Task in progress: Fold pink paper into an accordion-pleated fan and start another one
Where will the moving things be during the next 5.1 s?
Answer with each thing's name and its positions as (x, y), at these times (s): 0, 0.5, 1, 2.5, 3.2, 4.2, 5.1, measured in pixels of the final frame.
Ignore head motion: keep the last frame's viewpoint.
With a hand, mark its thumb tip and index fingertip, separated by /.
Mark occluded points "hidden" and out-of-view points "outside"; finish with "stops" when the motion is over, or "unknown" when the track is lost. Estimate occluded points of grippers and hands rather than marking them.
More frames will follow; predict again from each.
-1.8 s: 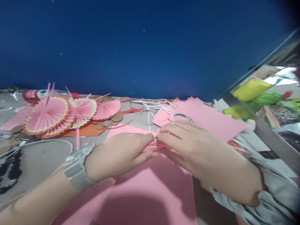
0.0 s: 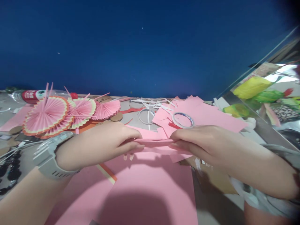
accordion-pleated pink paper with orange and pale green edging: (156, 146) (146, 162) (143, 169) (144, 171) (152, 147) (160, 139) (164, 140)
left hand: (145, 145)/(130, 151) (148, 158)/(139, 166) (143, 169)/(139, 172) (147, 170)/(138, 172) (137, 148)/(140, 153) (149, 140)/(146, 137) (148, 137)/(152, 139)
right hand: (183, 144)/(186, 151) (153, 156)/(157, 161) (162, 158)/(157, 167) (165, 164)/(156, 170) (158, 149)/(163, 154) (181, 143)/(180, 148) (174, 144)/(171, 133)

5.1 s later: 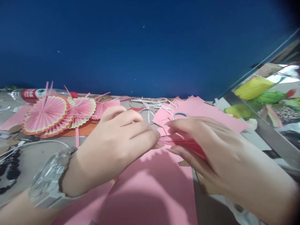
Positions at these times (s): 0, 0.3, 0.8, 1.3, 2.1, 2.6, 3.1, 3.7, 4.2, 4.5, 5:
accordion-pleated pink paper with orange and pale green edging: (165, 142) (163, 139) (170, 143) (184, 144) (194, 135) (195, 134) (187, 141) (187, 145) (181, 148) (183, 145) (181, 130)
left hand: (149, 138)/(153, 140) (154, 143)/(150, 132) (156, 152)/(155, 132) (168, 153)/(149, 134) (162, 156)/(151, 115) (162, 150)/(154, 117) (147, 140)/(160, 119) (134, 131)/(158, 132) (136, 129)/(158, 132) (133, 138)/(166, 131) (157, 149)/(163, 108)
right hand: (175, 146)/(172, 134) (180, 143)/(176, 141) (190, 142)/(175, 137) (207, 142)/(187, 134) (212, 136)/(199, 130) (211, 132)/(198, 124) (196, 129)/(184, 122) (206, 132)/(190, 124) (201, 130)/(186, 128) (204, 131)/(189, 128) (195, 128)/(186, 123)

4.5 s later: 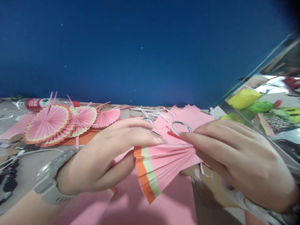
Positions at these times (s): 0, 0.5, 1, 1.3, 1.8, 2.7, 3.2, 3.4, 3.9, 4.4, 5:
accordion-pleated pink paper with orange and pale green edging: (178, 156) (176, 142) (179, 138) (177, 140) (166, 150) (167, 154) (166, 158) (167, 161) (170, 156) (177, 157) (175, 151)
left hand: (133, 150)/(162, 144) (155, 159)/(158, 125) (152, 145)/(155, 131) (147, 146)/(151, 137) (157, 153)/(158, 146) (155, 157)/(163, 153) (158, 161)/(166, 163) (159, 165)/(173, 163) (156, 160)/(169, 157) (152, 157)/(162, 157) (143, 148)/(156, 145)
right hand: (197, 143)/(184, 139) (189, 140)/(181, 134) (191, 139)/(186, 130) (188, 137)/(181, 128) (171, 150)/(166, 145) (180, 152)/(171, 152) (180, 154)/(173, 159) (176, 160)/(172, 165) (181, 155)/(178, 160) (190, 154)/(187, 156) (194, 151)/(189, 147)

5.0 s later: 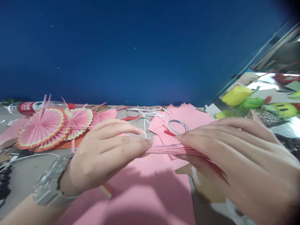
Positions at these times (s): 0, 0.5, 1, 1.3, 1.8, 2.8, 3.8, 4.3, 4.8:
accordion-pleated pink paper with orange and pale green edging: (168, 149) (153, 146) (151, 148) (150, 142) (155, 147) (157, 146) (153, 154) (158, 152) (166, 154)
left hand: (136, 148)/(149, 144) (137, 147)/(144, 146) (138, 150)/(144, 149) (134, 143)/(141, 139) (140, 151)/(151, 142) (136, 144)/(150, 140) (141, 153)/(147, 154) (146, 153)/(139, 160) (140, 167)/(134, 172)
right hand: (186, 148)/(181, 145) (168, 149)/(162, 148) (164, 154)/(158, 148) (193, 144)/(184, 129) (179, 141)/(181, 150) (170, 147)/(167, 146) (159, 156)/(166, 159) (181, 144)/(183, 146) (191, 140)/(196, 141)

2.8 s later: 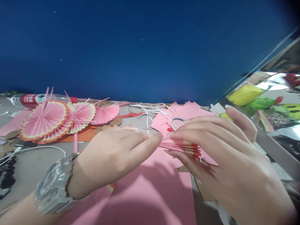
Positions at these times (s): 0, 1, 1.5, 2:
accordion-pleated pink paper with orange and pale green edging: (164, 143) (159, 151) (164, 149) (172, 152)
left hand: (142, 140)/(156, 137) (146, 150)/(152, 151) (151, 150)/(143, 157) (145, 163)/(138, 168)
right hand: (178, 144)/(175, 143) (166, 153)/(173, 156) (191, 141)/(191, 143) (200, 138)/(204, 139)

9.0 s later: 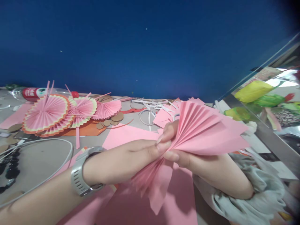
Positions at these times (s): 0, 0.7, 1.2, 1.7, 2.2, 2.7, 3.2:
accordion-pleated pink paper with orange and pale green edging: (172, 148) (183, 137) (185, 139) (178, 137) (162, 135) (161, 132) (164, 135)
left hand: (166, 144)/(176, 165) (172, 151)/(177, 165) (177, 159)/(162, 165) (170, 148)/(164, 159) (163, 144)/(157, 152) (165, 145)/(152, 153) (169, 147)/(151, 159)
right hand: (162, 154)/(163, 146) (175, 137)/(175, 135) (173, 139)/(173, 137) (178, 135)/(182, 126) (161, 138)/(168, 120) (165, 131)/(167, 137) (166, 132)/(171, 133)

